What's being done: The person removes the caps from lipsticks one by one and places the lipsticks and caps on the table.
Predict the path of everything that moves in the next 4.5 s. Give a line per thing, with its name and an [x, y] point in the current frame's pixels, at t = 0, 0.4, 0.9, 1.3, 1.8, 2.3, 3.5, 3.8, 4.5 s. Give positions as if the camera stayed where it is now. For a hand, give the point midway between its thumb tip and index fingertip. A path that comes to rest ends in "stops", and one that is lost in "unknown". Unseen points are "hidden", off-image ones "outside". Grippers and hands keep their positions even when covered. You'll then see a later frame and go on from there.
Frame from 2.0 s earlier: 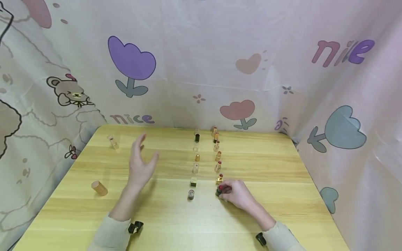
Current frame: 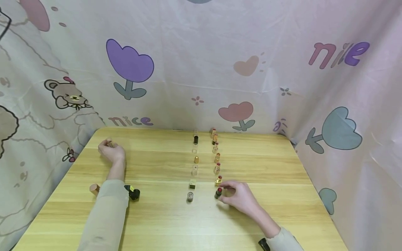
clear and gold lipstick with red tip: hidden hidden hidden hidden [130, 144] [142, 140] [172, 140] [178, 140] [183, 142]
clear lipstick cap: [109, 142] [109, 142] [109, 143] [114, 144] [123, 142] [135, 138] [165, 139] [170, 139] [173, 141]
left hand: [104, 142] [98, 142] [104, 143] [110, 144] [117, 140] [129, 138] [159, 137] [164, 138] [167, 139]
right hand: [215, 194] [215, 187] [212, 173] [208, 166] [200, 155] [191, 149] [171, 140] [170, 141] [172, 143]

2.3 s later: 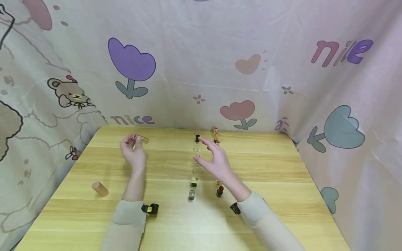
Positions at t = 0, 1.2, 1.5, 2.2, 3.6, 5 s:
clear and gold lipstick with red tip: [144, 139] [174, 139] [180, 138] [184, 140] [203, 142] [219, 165]
clear lipstick cap: [137, 137] [166, 137] [171, 137] [174, 140] [170, 142] [179, 178]
left hand: [131, 136] [161, 136] [166, 136] [169, 138] [164, 141] [177, 180]
right hand: [192, 148] [173, 138] [171, 139] [174, 142] [197, 145] [214, 169]

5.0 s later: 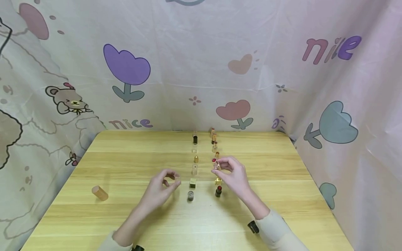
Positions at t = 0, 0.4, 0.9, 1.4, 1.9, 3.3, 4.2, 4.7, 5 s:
clear and gold lipstick with red tip: [216, 165] [220, 172] [223, 181] [225, 191] [224, 201] [224, 204] stops
clear lipstick cap: [177, 178] [180, 187] [180, 200] [181, 204] stops
rose gold lipstick: [103, 196] [103, 196] [103, 196] [103, 196] [103, 196] hidden [113, 184] [127, 174] [134, 168]
rose gold lipstick cap: [97, 191] [97, 191] [97, 191] [97, 191] [97, 191] hidden [107, 183] [115, 174] [121, 170]
left hand: [174, 181] [177, 191] [177, 203] [178, 209] [179, 209] [100, 182] [108, 184] [118, 173] [123, 167]
right hand: [210, 168] [214, 176] [216, 185] [219, 197] [218, 207] [218, 211] [217, 211] [219, 200] [217, 191]

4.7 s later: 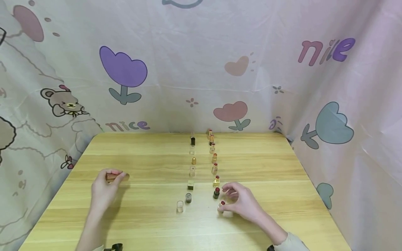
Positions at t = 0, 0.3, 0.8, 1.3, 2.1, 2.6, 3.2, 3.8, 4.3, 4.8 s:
rose gold lipstick: [124, 176] [131, 170] [144, 162] [163, 155] [186, 152] [190, 150] [192, 149] [185, 140] [181, 142] [177, 154]
rose gold lipstick cap: [112, 176] [117, 172] [130, 165] [150, 157] [172, 152] [176, 150] [170, 148] [162, 145] [163, 150] [163, 158]
left hand: [115, 175] [120, 169] [133, 162] [153, 155] [176, 150] [176, 150] [169, 148] [161, 146] [163, 153] [161, 163]
right hand: [217, 202] [215, 192] [209, 171] [193, 154] [177, 154] [182, 153] [185, 151] [183, 143] [176, 144] [174, 160]

